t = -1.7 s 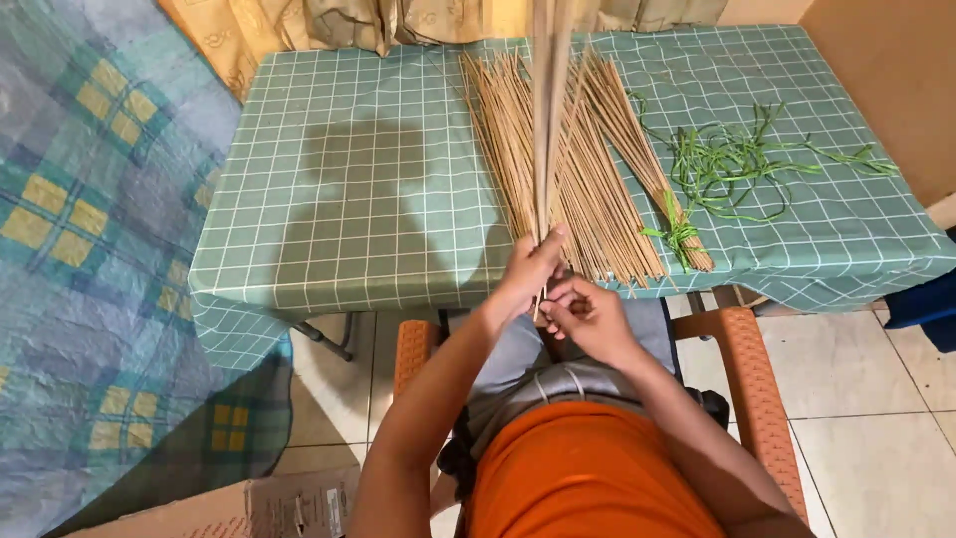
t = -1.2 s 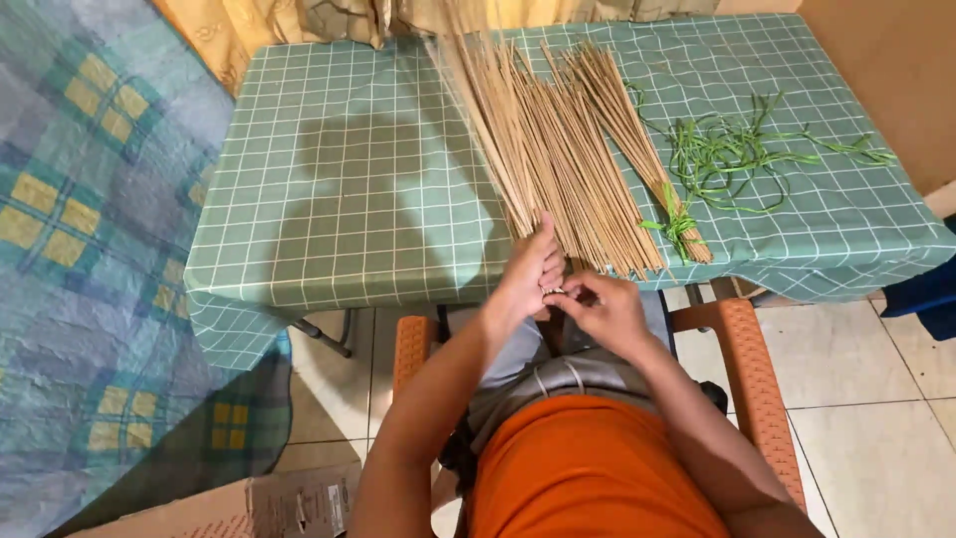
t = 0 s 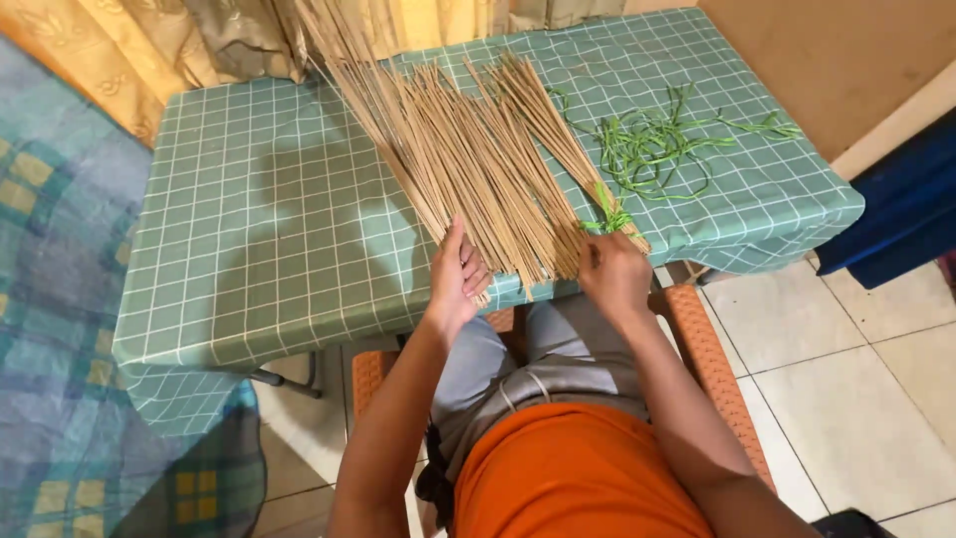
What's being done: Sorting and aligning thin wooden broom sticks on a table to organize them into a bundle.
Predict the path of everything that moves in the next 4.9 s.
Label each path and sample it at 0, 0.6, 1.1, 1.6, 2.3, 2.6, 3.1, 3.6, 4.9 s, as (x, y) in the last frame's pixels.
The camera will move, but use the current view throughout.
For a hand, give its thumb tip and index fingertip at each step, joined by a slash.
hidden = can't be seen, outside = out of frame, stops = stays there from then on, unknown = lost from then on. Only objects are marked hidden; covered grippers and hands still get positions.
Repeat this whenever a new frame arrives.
untied bundle of thin wooden sticks: (403, 149) (423, 169) (483, 140) (441, 164) (423, 158) (412, 150) (412, 154) (425, 146) (467, 167)
thin wooden stick: hidden (583, 138) (517, 130) hidden hidden hidden hidden hidden hidden
thin wooden stick: hidden hidden hidden hidden hidden hidden (540, 154) (578, 116) hidden
left hand: (452, 215)/(462, 259) (462, 216)/(470, 255) (517, 239)/(510, 262) (468, 221)/(484, 267) (436, 228)/(482, 259) (420, 228)/(468, 254) (418, 226)/(466, 251) (457, 211)/(492, 237) (531, 209)/(529, 248)
right hand: (586, 249)/(587, 245) (592, 238)/(592, 229) (510, 298)/(508, 300) (498, 334)/(507, 318) (503, 321)/(512, 297) (576, 254)/(600, 248) (612, 233)/(611, 237) (614, 229)/(610, 230) (582, 268)/(555, 258)

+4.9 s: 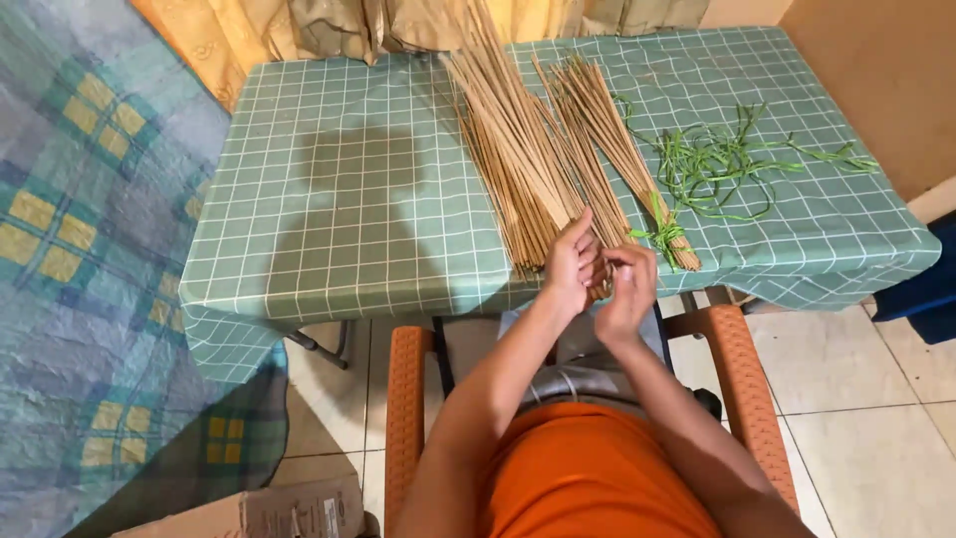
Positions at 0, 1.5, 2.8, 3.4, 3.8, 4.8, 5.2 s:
untied bundle of thin wooden sticks: (530, 157) (531, 144) (507, 119) (505, 120) (513, 121) (515, 133) (503, 141)
thin wooden stick: hidden hidden hidden (579, 141) (605, 111) hidden hidden
left hand: (588, 206)/(580, 245) (551, 242)/(558, 266) (500, 202)/(521, 244) (504, 204)/(525, 245) (507, 207)/(529, 243) (560, 234)/(539, 243) (549, 227)/(541, 244)
right hand: (633, 270)/(605, 258) (516, 98)/(506, 138) (556, 248)/(561, 240) (618, 205)/(615, 205) (617, 214)/(615, 228) (526, 281)/(533, 287) (555, 197)/(564, 196)

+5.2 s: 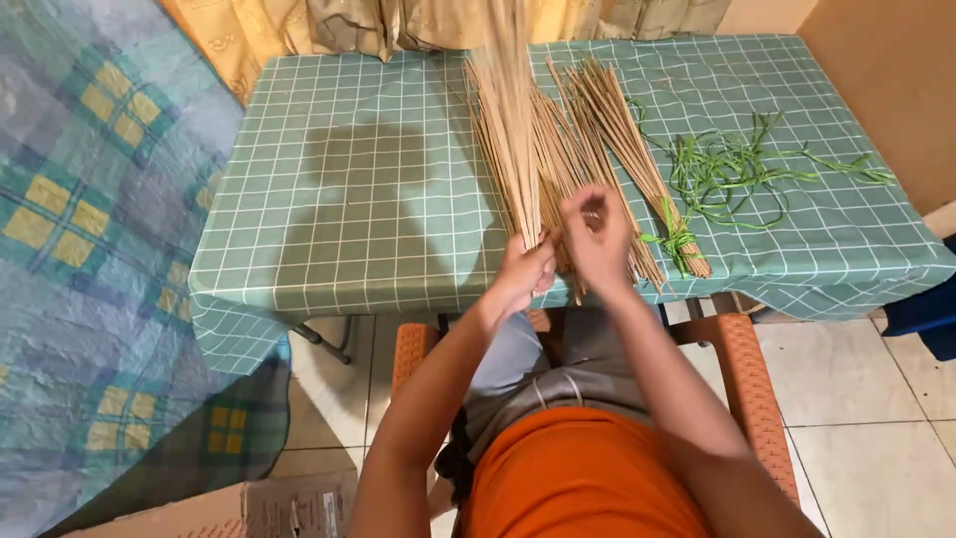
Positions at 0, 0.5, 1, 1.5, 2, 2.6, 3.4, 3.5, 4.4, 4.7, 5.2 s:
untied bundle of thin wooden sticks: (517, 142) (569, 137) (567, 130) (574, 124) (525, 126) (521, 126) (505, 134) (507, 133) (477, 141) (482, 141) (490, 137)
thin wooden stick: hidden hidden hidden hidden hidden (634, 141) (567, 171) (568, 175) hidden hidden hidden
left hand: (559, 230)/(551, 247) (555, 226)/(579, 249) (546, 223)/(569, 244) (542, 223)/(553, 253) (514, 208)/(532, 239) (513, 207)/(533, 238) (557, 227)/(518, 235) (554, 227)/(551, 231) (521, 205)/(522, 237) (525, 209)/(525, 240) (496, 206)/(528, 231)
right hand: (568, 200)/(577, 199) (557, 129)/(553, 147) (554, 126)/(547, 135) (570, 171)/(562, 190) (629, 255)/(636, 261) (649, 241)/(648, 234) (543, 269)/(539, 259) (542, 272)/(539, 258) (538, 325)/(555, 284) (543, 324)/(550, 293) (605, 261)/(591, 252)

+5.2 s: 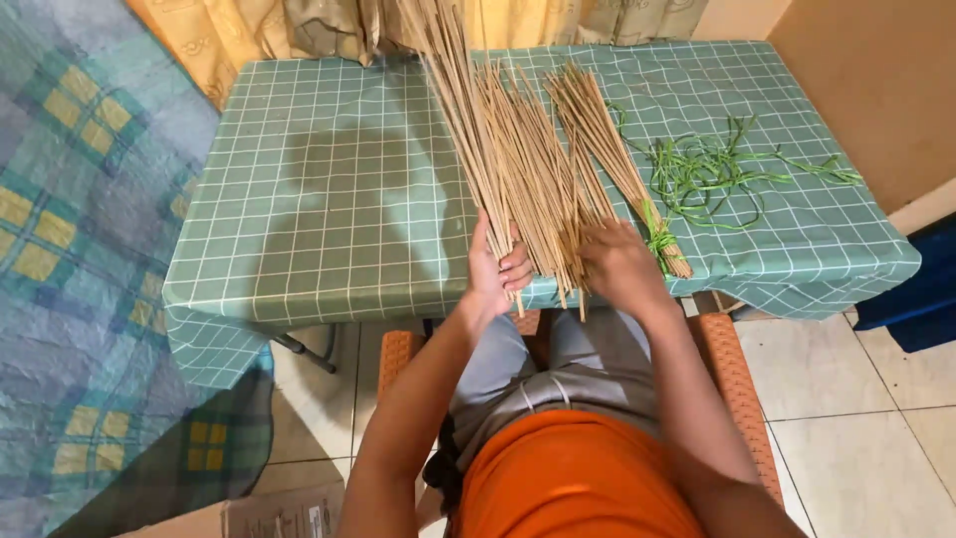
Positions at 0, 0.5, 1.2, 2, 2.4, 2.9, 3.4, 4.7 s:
untied bundle of thin wooden sticks: (472, 142) (546, 149) (535, 156) (449, 153) (440, 154) (454, 155) (483, 160) (473, 162)
left hand: (480, 211)/(512, 236) (533, 236)/(564, 269) (523, 228)/(551, 260) (488, 232)/(524, 255) (468, 221)/(507, 246) (475, 224)/(510, 249) (496, 227)/(528, 253) (500, 212)/(512, 256)
right hand: (590, 264)/(575, 256) (519, 150)/(515, 131) (513, 143)/(502, 144) (540, 269)/(531, 248) (562, 259)/(593, 280) (606, 250)/(612, 255) (636, 227)/(630, 230) (524, 342)/(534, 328)

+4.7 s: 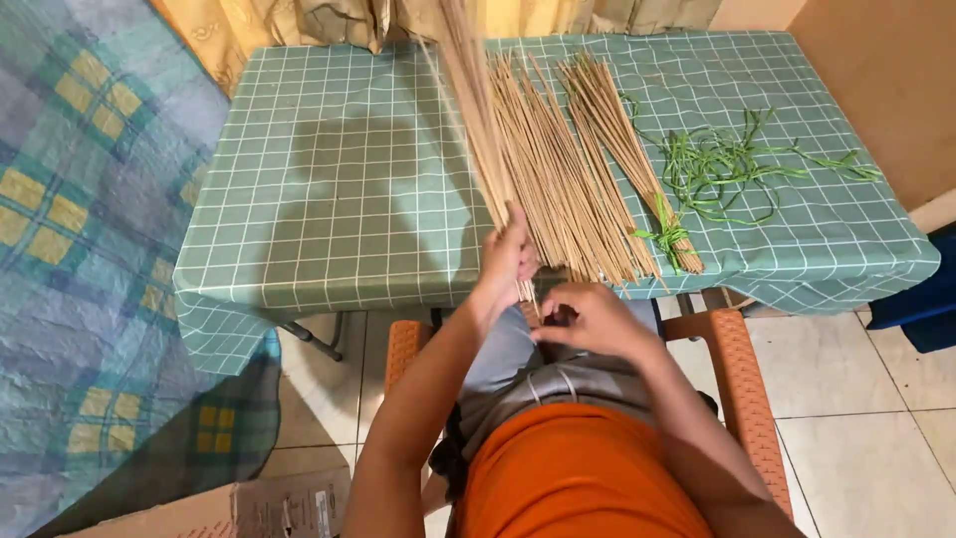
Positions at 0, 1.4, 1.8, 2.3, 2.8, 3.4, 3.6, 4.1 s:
untied bundle of thin wooden sticks: (485, 149) (501, 145) (488, 145) (495, 146) (504, 148) (504, 141) (516, 138) (528, 135)
left hand: (511, 201)/(522, 246) (549, 213)/(543, 250) (535, 211)/(534, 247) (546, 222)/(544, 256) (551, 221)/(543, 257) (554, 217)/(542, 257) (558, 229)/(547, 247) (555, 251)/(559, 275)
right hand: (533, 332)/(543, 319) (543, 303)/(558, 291) (559, 333)/(562, 284) (553, 303)/(582, 293) (554, 304)/(586, 275) (556, 304)/(573, 280) (564, 256)/(596, 215) (523, 183)/(547, 134)

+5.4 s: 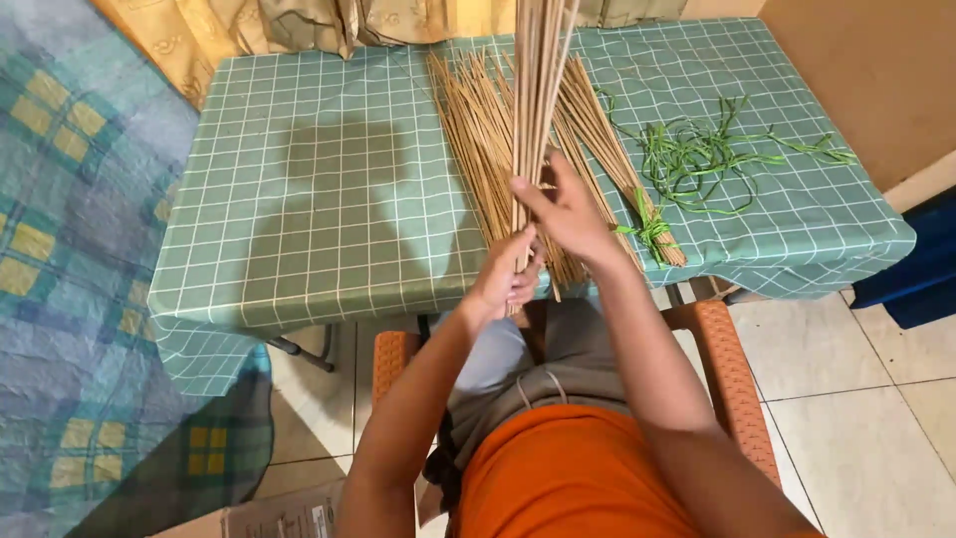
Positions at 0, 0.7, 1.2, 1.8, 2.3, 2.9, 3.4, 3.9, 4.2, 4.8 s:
untied bundle of thin wooden sticks: (530, 134) (483, 135) (485, 126) (484, 137) (514, 123) (505, 131) (477, 147) (456, 151) (480, 152) (445, 149)
left hand: (532, 228)/(542, 259) (475, 205)/(511, 246) (476, 208)/(511, 248) (479, 210)/(511, 246) (527, 228)/(530, 245) (524, 225)/(526, 250) (489, 208)/(514, 240) (466, 208)/(503, 240) (486, 211)/(518, 243) (465, 208)/(497, 233)
right hand: (510, 176)/(517, 149) (558, 250)/(588, 197) (584, 238)/(591, 210) (584, 215)/(577, 209) (519, 258)/(529, 253) (525, 265)/(524, 266) (533, 309)/(530, 304) (520, 327)/(522, 310) (523, 325)/(532, 319) (539, 300)/(530, 301)

